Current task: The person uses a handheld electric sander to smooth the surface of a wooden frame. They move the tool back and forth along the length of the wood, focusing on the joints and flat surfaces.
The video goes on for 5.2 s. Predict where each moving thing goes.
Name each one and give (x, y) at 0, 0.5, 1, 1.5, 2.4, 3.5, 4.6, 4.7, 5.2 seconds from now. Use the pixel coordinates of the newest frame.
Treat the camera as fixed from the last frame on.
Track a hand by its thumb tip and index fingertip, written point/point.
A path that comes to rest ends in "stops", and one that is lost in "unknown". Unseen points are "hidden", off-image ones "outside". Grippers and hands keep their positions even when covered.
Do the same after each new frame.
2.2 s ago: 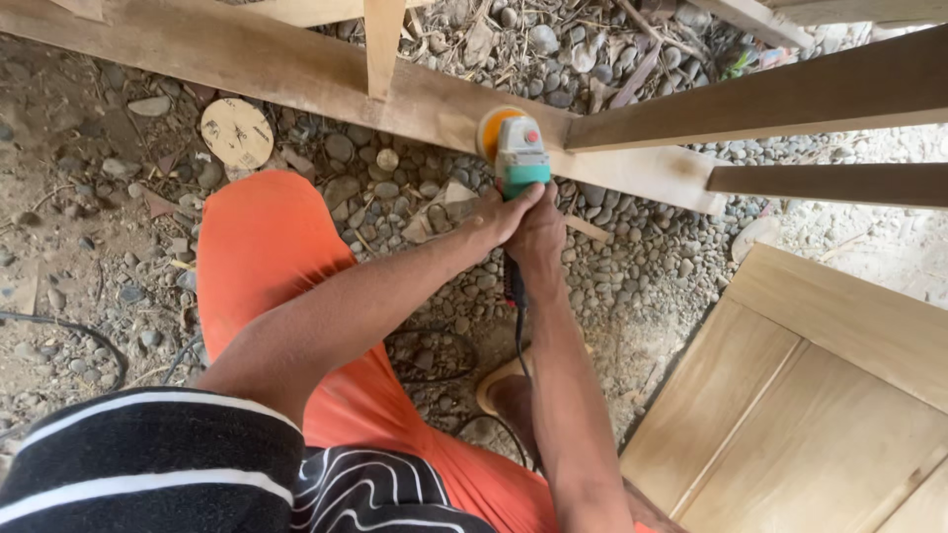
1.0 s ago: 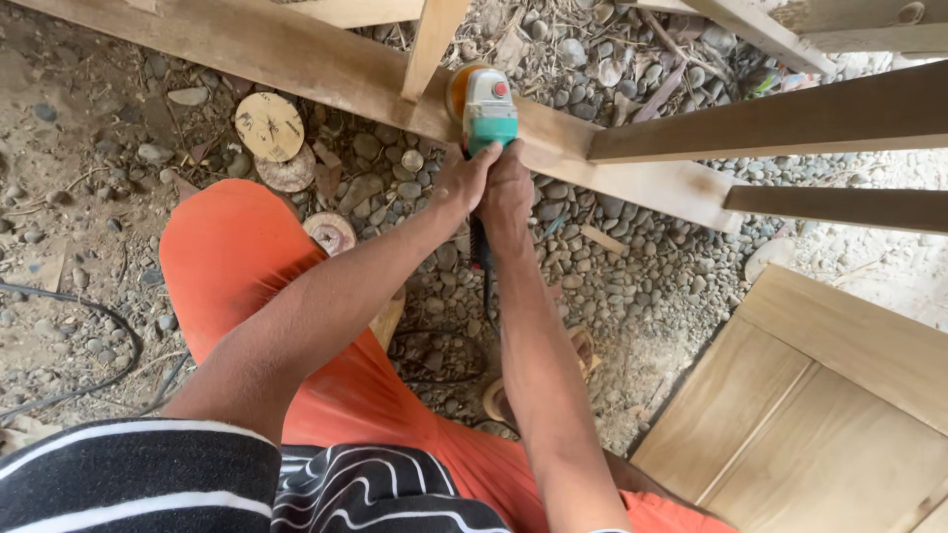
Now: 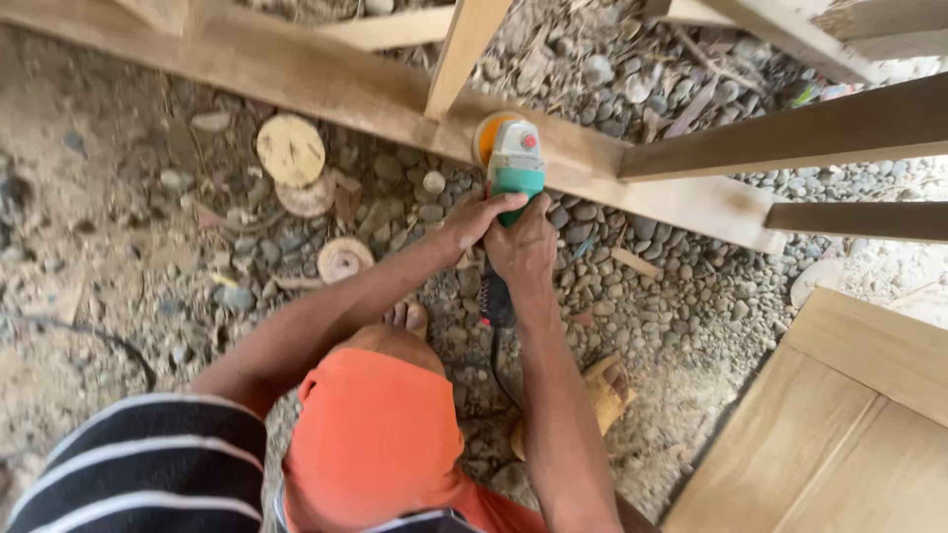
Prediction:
teal and silver electric sander: (515, 181) (501, 119) (486, 168) (498, 129) (528, 139) (487, 137) (580, 163) (579, 165) (550, 167)
left hand: (519, 201)/(512, 202) (502, 138)/(500, 150) (487, 186)/(479, 191) (499, 146)/(497, 151) (525, 160)/(519, 175) (491, 152)/(491, 159) (588, 182)/(575, 190) (585, 181)/(572, 190) (556, 182)/(534, 189)
right hand: (487, 209)/(525, 208) (474, 145)/(510, 149) (464, 194)/(494, 194) (470, 156)/(506, 161) (507, 164)/(535, 169) (476, 164)/(503, 161) (552, 183)/(575, 192) (551, 180)/(576, 187) (518, 184)/(546, 183)

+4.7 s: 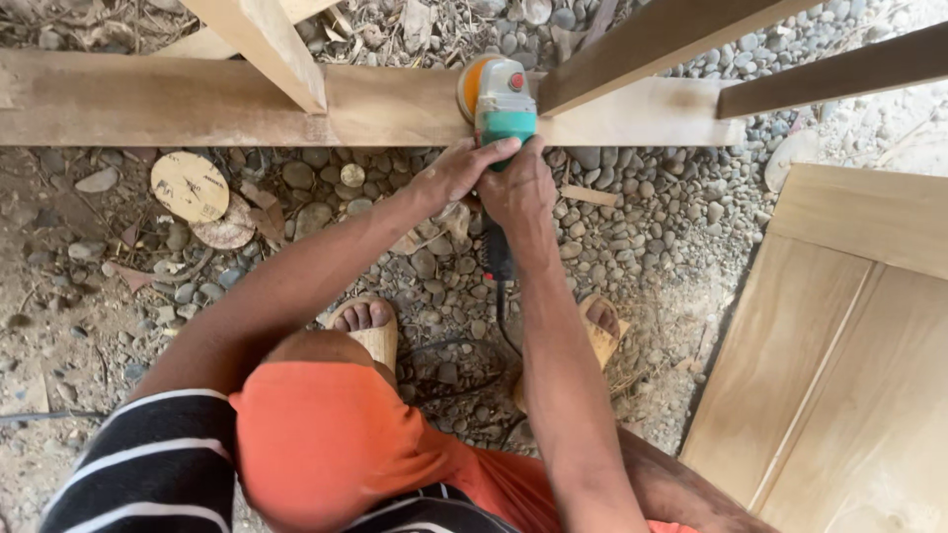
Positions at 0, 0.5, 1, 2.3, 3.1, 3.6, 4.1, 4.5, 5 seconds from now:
teal and silver electric sander: (507, 126) (476, 137) (499, 109) (492, 144) (444, 137) (500, 127) (501, 137) (442, 143) (472, 158)
left hand: (511, 144)/(510, 154) (480, 154)/(471, 164) (504, 123)/(492, 140) (496, 161)/(480, 169) (456, 154)/(446, 160) (510, 141)/(509, 151) (505, 156)/(500, 169) (446, 160)/(442, 166) (482, 176)/(483, 173)
right hand: (484, 150)/(514, 149) (448, 166)/(478, 155) (466, 132)/(505, 134) (461, 166)/(501, 171) (433, 167)/(461, 166) (477, 150)/(513, 153) (476, 164)/(512, 165) (430, 166)/(458, 169) (453, 182)/(490, 177)

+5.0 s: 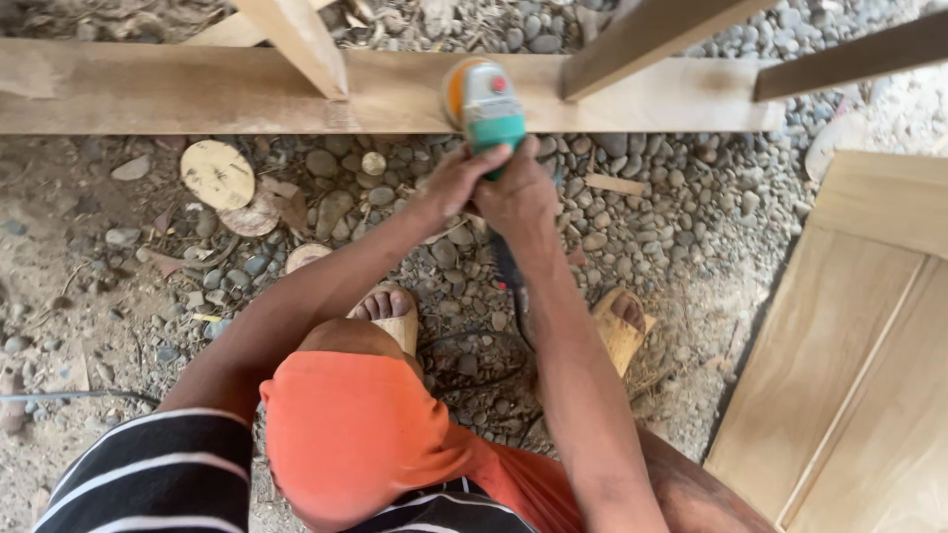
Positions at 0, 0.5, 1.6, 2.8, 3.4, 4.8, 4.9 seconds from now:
teal and silver electric sander: (496, 130) (468, 144) (501, 159) (519, 165) (574, 170) (405, 186) (435, 189)
left hand: (505, 148)/(509, 147) (471, 166)/(471, 161) (507, 183)/(507, 178) (530, 189)/(530, 173) (590, 196)/(585, 195) (411, 209)/(426, 196) (440, 209)/(454, 198)
right hand: (476, 157)/(516, 151) (451, 172)/(476, 166) (490, 179)/(504, 177) (497, 182)/(512, 173) (551, 205)/(589, 187) (403, 219)/(435, 199) (428, 223)/(460, 204)

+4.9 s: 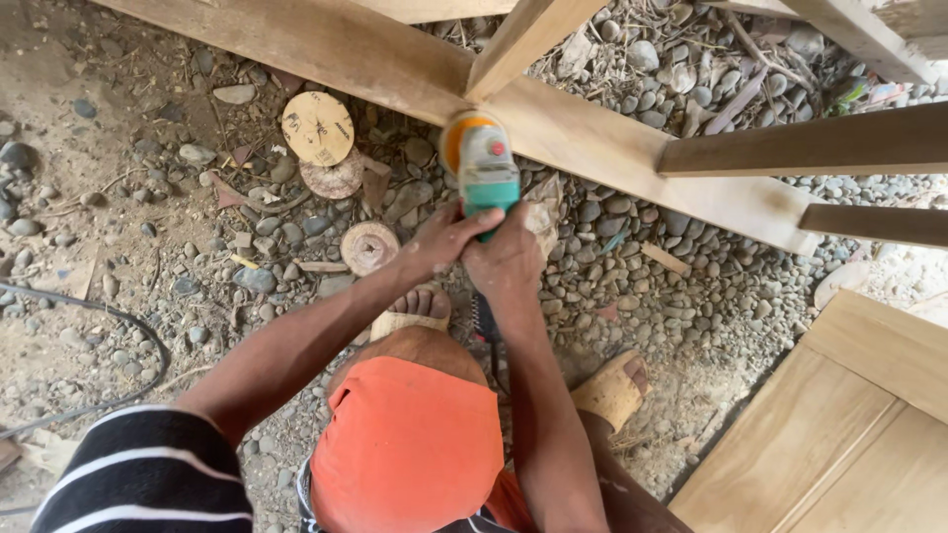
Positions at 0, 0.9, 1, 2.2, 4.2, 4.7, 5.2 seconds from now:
teal and silver electric sander: (490, 192) (426, 153) (442, 156) (597, 205) (565, 127) (629, 151) (552, 187)
left hand: (496, 212)/(497, 206) (436, 175)/(442, 166) (449, 180)/(453, 172) (604, 224)/(584, 217) unknown
right hand: (475, 220)/(507, 214) (424, 191)/(450, 181) (433, 191)/(464, 185) (566, 221)/(596, 229) (535, 155)/(570, 157) (594, 161)/(628, 173) (519, 194)/(551, 189)

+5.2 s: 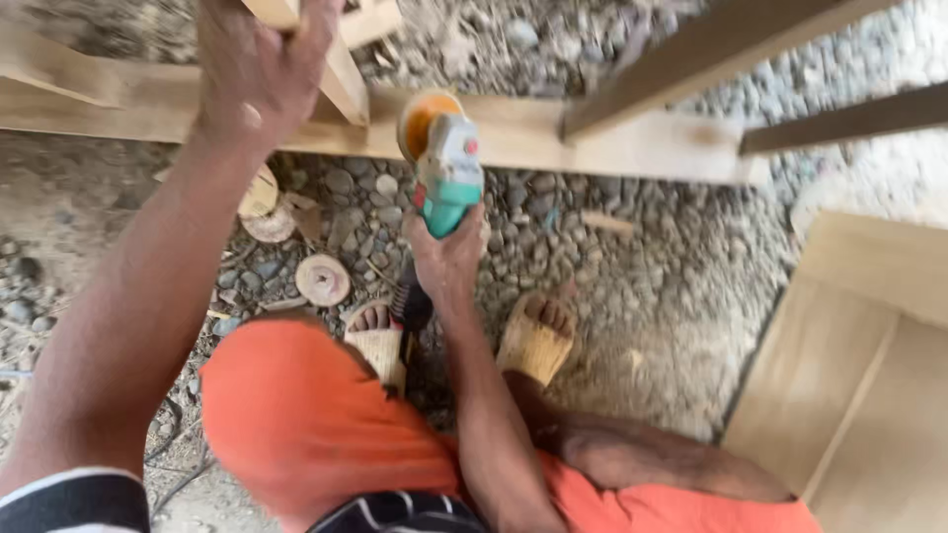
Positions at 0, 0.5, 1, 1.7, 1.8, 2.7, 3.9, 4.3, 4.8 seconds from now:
teal and silver electric sander: (450, 192) (326, 294) (213, 340) (158, 227) (148, 217) (215, 159) (193, 143) (230, 135) (216, 153)
left hand: (302, 3)/outside (339, 57)/(301, 35) (239, 90)/(203, 62) (148, 85)/(156, 54) (20, 98)/(40, 67) (213, 189)/(264, 196) (193, 160)/(249, 150) (217, 161)/(267, 156) (194, 172)/(252, 177)
right hand: (413, 213)/(456, 193) (319, 319)/(337, 283) (222, 389)/(239, 316) (129, 286)/(194, 235) (116, 267)/(177, 210) (184, 192)/(229, 151) (150, 170)/(202, 143) (197, 169)/(256, 138) (201, 172)/(245, 164)

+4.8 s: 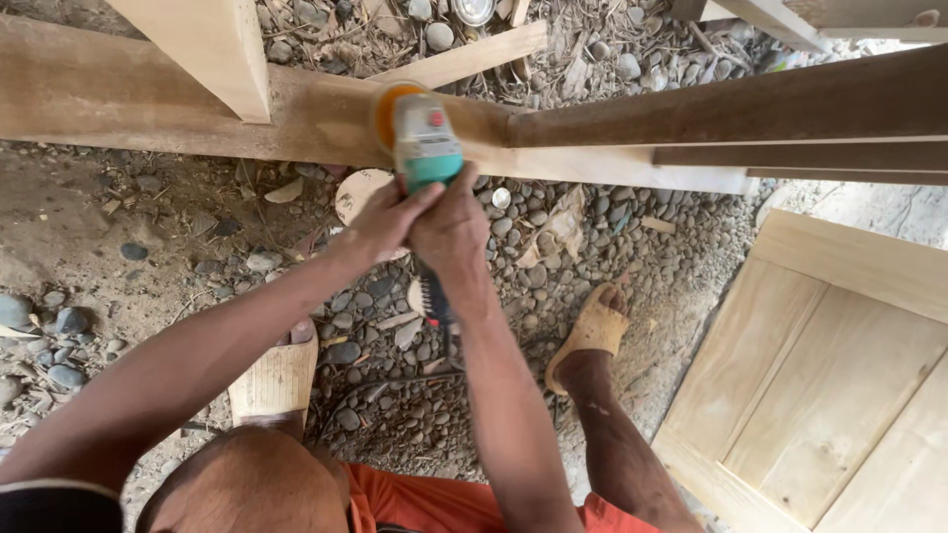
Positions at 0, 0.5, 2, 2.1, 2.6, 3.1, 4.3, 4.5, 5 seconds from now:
teal and silver electric sander: (431, 166) (389, 144) (290, 138) (292, 140) (299, 162) (319, 158) (306, 143) (348, 145) (435, 157)
left hand: (437, 183)/(437, 186) (393, 163)/(404, 174) (286, 156)/(310, 160) (289, 159)/(311, 163) (297, 181)/(313, 183) (318, 181)/(328, 179) (307, 161)/(325, 159) (351, 166)/(369, 174) (439, 179)/(441, 203)
right hand: (417, 181)/(449, 177) (363, 164)/(410, 156) (266, 160)/(319, 151) (269, 164)/(320, 153) (280, 181)/(321, 171) (301, 175)/(335, 170) (300, 165)/(335, 157) (329, 162)/(372, 160) (409, 176)/(456, 170)

